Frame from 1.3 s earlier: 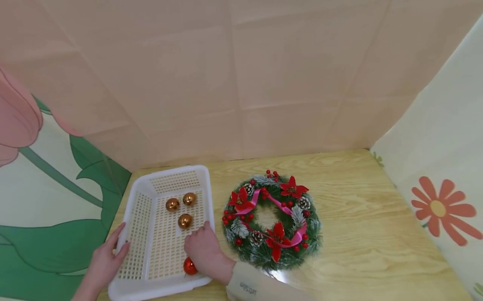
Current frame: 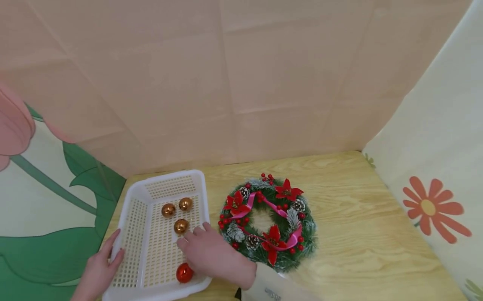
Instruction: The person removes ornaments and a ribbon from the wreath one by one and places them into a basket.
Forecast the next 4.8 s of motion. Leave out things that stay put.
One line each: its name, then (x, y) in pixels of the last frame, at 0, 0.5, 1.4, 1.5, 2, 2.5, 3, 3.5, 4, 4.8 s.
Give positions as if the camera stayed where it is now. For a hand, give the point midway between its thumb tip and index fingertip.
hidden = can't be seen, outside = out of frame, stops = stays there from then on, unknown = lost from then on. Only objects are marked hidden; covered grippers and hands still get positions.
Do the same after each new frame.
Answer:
pink ribbon: (273, 208) (273, 208) (274, 208) (274, 208) (275, 208) (276, 210) (280, 217) (288, 219) (294, 229) (304, 229)
left hand: (129, 239) (129, 239) (129, 239) (130, 239) (130, 239) (127, 241) (170, 244) (256, 270) (271, 263) (269, 267)
right hand: (194, 252) (235, 221) (257, 232) (256, 232) (259, 242) (279, 237) (291, 223) (297, 214) (300, 212) (314, 202)

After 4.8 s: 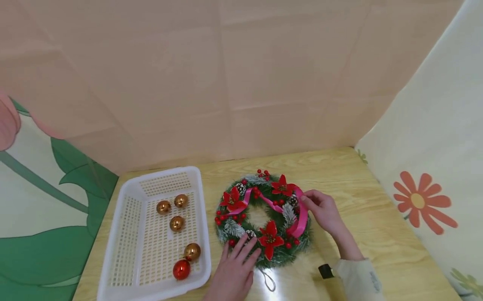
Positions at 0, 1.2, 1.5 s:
pink ribbon: (300, 224) (304, 206) (297, 200)
right hand: (310, 197) (321, 160) (309, 147)

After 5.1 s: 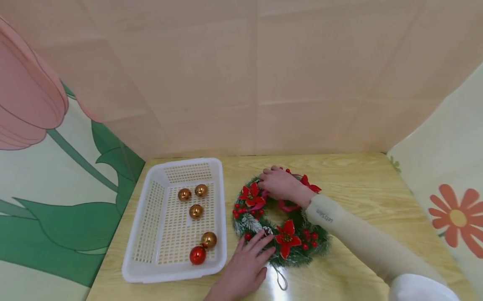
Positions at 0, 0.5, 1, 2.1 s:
pink ribbon: (285, 207) (286, 208) (286, 203) (244, 167)
right hand: (272, 192) (267, 192) (269, 185) (217, 140)

